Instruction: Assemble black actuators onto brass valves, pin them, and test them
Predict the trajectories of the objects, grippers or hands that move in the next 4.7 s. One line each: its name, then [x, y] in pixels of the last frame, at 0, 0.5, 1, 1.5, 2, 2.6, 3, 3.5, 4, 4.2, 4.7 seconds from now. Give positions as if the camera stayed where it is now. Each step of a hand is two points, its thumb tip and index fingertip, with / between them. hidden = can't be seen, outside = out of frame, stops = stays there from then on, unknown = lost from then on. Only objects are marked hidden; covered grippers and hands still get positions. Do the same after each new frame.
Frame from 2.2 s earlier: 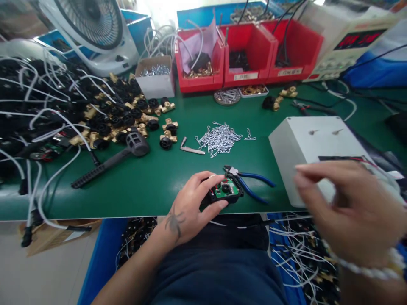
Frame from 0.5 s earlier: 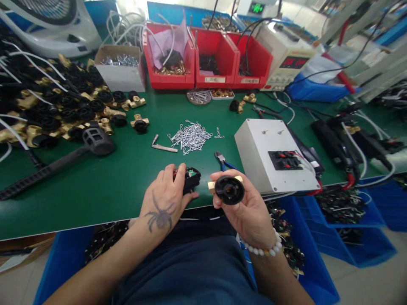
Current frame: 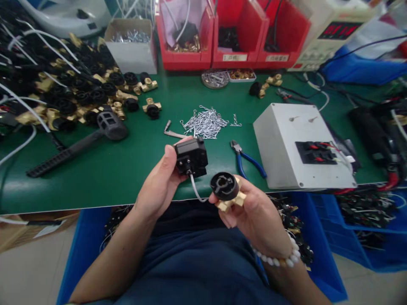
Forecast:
black actuator with green circuit board: [191, 158] [206, 179] [216, 188] [216, 189] [216, 190] [209, 179] [190, 159] [204, 165] [216, 156] [209, 159] [196, 156]
brass valve with black collar: [226, 191] [235, 198] hidden hidden hidden [232, 202] [214, 202] [219, 202] [224, 184] [221, 186] [207, 176]
left hand: [174, 143]/[192, 142] [221, 203]/[201, 162] [233, 210]/[233, 183] [233, 208]/[224, 158] [234, 209]/[224, 150] [216, 193]/[198, 139] [173, 155]/[185, 131] [204, 180]/[210, 135] [223, 196]/[208, 142] [217, 195]/[205, 149] [205, 184]/[193, 152]
right hand: [247, 191]/[222, 190] [247, 189]/[224, 182] [247, 192]/[223, 177] [248, 193]/[223, 178] [249, 192]/[230, 179] [242, 199]/[224, 177] [216, 215]/[205, 182] [222, 197]/[209, 189] [229, 175]/[219, 174] [239, 173]/[221, 169] [213, 142]/[213, 139]

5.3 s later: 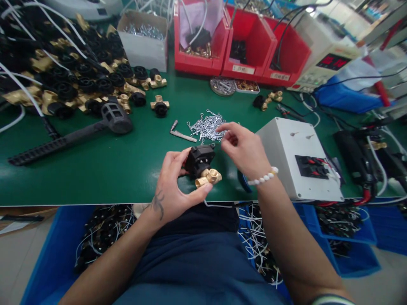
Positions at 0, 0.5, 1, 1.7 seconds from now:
brass valve with black collar: [207, 176] [213, 184] stops
metal cotter pin: [224, 135] [209, 169] [206, 171] [211, 166]
left hand: [208, 183]/[197, 150] [214, 190]/[206, 151] [215, 191]/[206, 151] [212, 189]/[205, 151]
right hand: [224, 142]/[215, 135] [215, 163]/[210, 160] [213, 164]/[207, 169] [233, 180]/[239, 164]

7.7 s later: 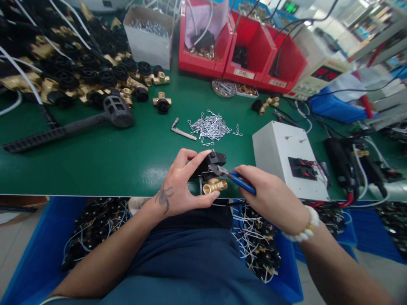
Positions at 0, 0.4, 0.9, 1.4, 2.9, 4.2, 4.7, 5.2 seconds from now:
blue-handled cutting pliers: [233, 177] [239, 184] [271, 168] [335, 177] [236, 181] [361, 174] [238, 177] [282, 174]
left hand: [214, 191]/[213, 153] [218, 189]/[211, 171] [218, 190]/[210, 174] [218, 190]/[208, 174] stops
right hand: [248, 179]/[238, 176] [222, 193]/[213, 168] [246, 173]/[244, 158] [262, 179]/[255, 165] [248, 181]/[241, 178] [260, 183]/[252, 168] [253, 178]/[244, 173] [264, 170]/[258, 165]

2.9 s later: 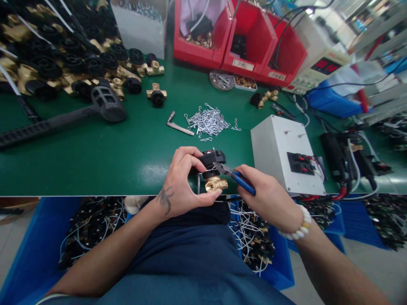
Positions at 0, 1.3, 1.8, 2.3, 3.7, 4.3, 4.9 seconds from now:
blue-handled cutting pliers: [235, 177] [365, 169] [237, 174] [283, 170] [294, 166] [233, 184] [238, 185]
right hand: [247, 177]/[240, 175] [259, 180]/[251, 164] [252, 174]/[243, 169] [264, 166]/[258, 161] [266, 166]/[260, 161] [251, 181]/[238, 179] [225, 191]/[215, 163]

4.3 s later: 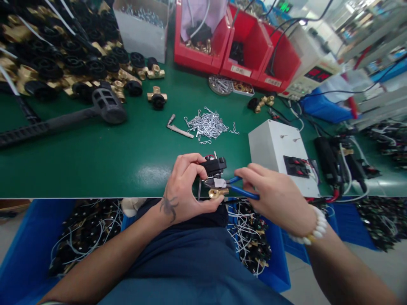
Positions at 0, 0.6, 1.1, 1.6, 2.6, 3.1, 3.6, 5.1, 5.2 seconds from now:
brass valve with black collar: [217, 191] [214, 183] stops
blue-handled cutting pliers: [233, 186] [238, 187] [234, 182] [334, 169] [314, 162] [231, 177] [294, 168] [230, 179] [245, 174]
left hand: [216, 190]/[205, 179] [214, 187]/[207, 170] [214, 189]/[206, 175] [214, 188]/[205, 175] [213, 189]/[202, 175] stops
right hand: [250, 183]/[238, 180] [226, 193]/[216, 165] [227, 187]/[219, 166] [276, 165]/[272, 160] [270, 163]/[268, 156] [248, 181]/[238, 177] [261, 168]/[257, 161] [245, 183]/[237, 181] [250, 176]/[242, 171]

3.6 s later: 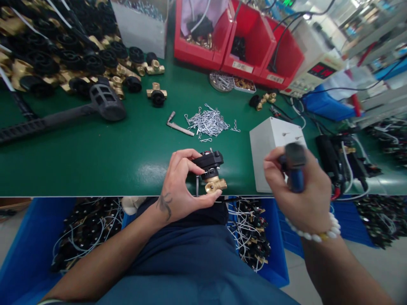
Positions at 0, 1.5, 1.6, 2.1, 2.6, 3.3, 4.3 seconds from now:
black actuator with green circuit board: [209, 160] [206, 160] [206, 163] [202, 158] [218, 167] [214, 161] [230, 178]
brass valve with black collar: [215, 184] [213, 183] [214, 186] [209, 180] [224, 199] [222, 190] [231, 213]
blue-handled cutting pliers: [294, 166] [230, 178] [245, 172] [234, 165] [251, 165] stops
left hand: [213, 188]/[201, 175] [212, 187]/[199, 175] [212, 187]/[199, 175] [207, 182]/[194, 171] [228, 201]/[222, 188] [221, 157]/[213, 151] [244, 194]/[224, 162]
right hand: [261, 166]/[257, 160] [245, 182]/[237, 180] [251, 175]/[242, 170] [228, 171]/[236, 160] [223, 177]/[209, 154] [256, 148]/[253, 135] [287, 122]/[283, 123]

